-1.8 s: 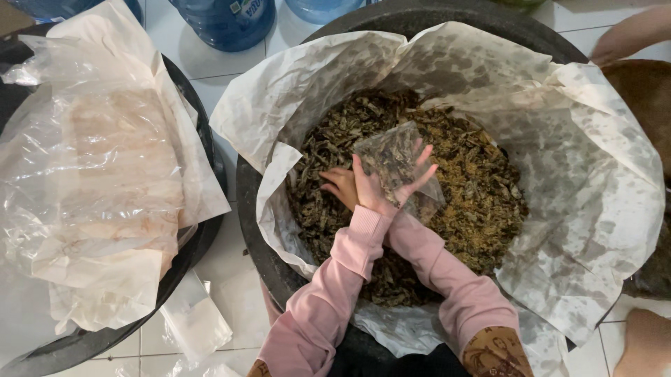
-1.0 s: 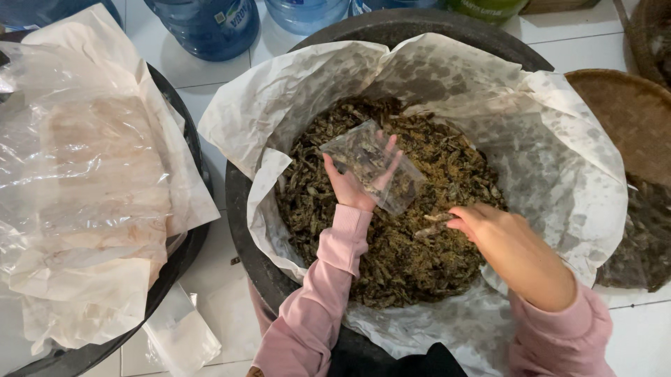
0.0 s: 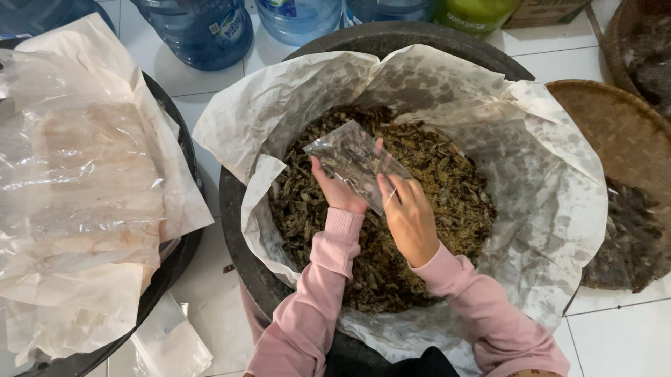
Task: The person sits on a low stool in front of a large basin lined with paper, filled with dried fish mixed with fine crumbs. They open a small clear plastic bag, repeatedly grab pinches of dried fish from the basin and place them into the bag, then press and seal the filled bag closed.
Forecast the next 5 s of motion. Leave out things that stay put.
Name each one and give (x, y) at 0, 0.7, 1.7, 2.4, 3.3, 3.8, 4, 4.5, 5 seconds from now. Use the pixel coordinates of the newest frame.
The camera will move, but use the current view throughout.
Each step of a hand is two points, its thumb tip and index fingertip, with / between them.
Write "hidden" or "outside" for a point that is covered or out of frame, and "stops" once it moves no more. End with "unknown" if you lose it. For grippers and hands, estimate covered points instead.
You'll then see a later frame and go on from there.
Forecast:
small clear plastic bag of dried fish: (356, 163) (362, 163) (395, 192) (405, 197) (390, 184) (389, 175) (383, 172) (378, 167) (376, 169)
left hand: (312, 156)/(354, 131) (331, 149)/(356, 131) (372, 158)/(408, 162) (380, 160)/(421, 169) (361, 156)/(400, 152) (358, 152)/(402, 148) (352, 154)/(396, 147) (348, 153)/(391, 143) (346, 153)/(385, 143)
right hand: (390, 198)/(384, 174) (402, 188)/(400, 176) (479, 215)/(466, 215) (314, 194)/(296, 180) (443, 241)/(443, 230) (386, 207)/(393, 178) (387, 214)/(374, 177) (372, 208)/(370, 187) (375, 209)/(367, 195)

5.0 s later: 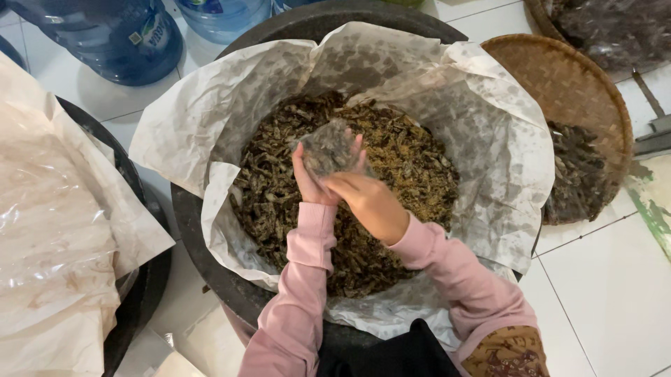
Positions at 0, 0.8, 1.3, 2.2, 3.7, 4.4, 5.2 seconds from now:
pale slender dried fish piece: hidden hidden hidden (390, 191) (349, 153) (341, 149) hidden
left hand: (299, 144)/(336, 126) (300, 144)/(332, 128) (297, 146)/(330, 129) (288, 145)/(316, 121) (296, 143)/(328, 117) (285, 142)/(319, 111) (296, 142)/(331, 112)
right hand: (337, 192)/(325, 180) (387, 179)/(381, 177) (345, 207)/(350, 202) (411, 201)/(423, 192) (324, 146)/(320, 147) (323, 153)/(325, 148) (351, 176)/(340, 162)

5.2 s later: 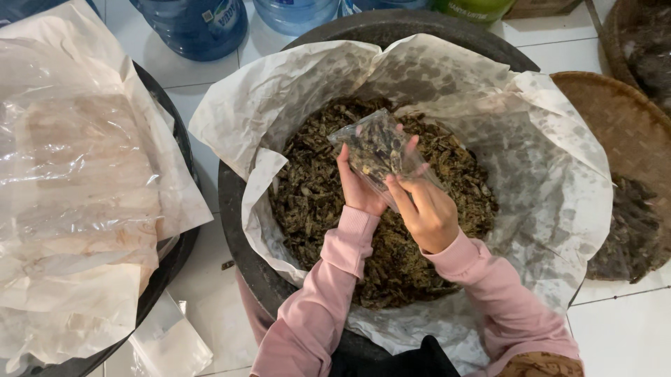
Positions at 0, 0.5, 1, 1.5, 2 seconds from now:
right hand: (398, 189)/(390, 173) (457, 154)/(457, 154) (315, 218)/(298, 201) (387, 248)/(383, 241) (439, 207)/(436, 195)

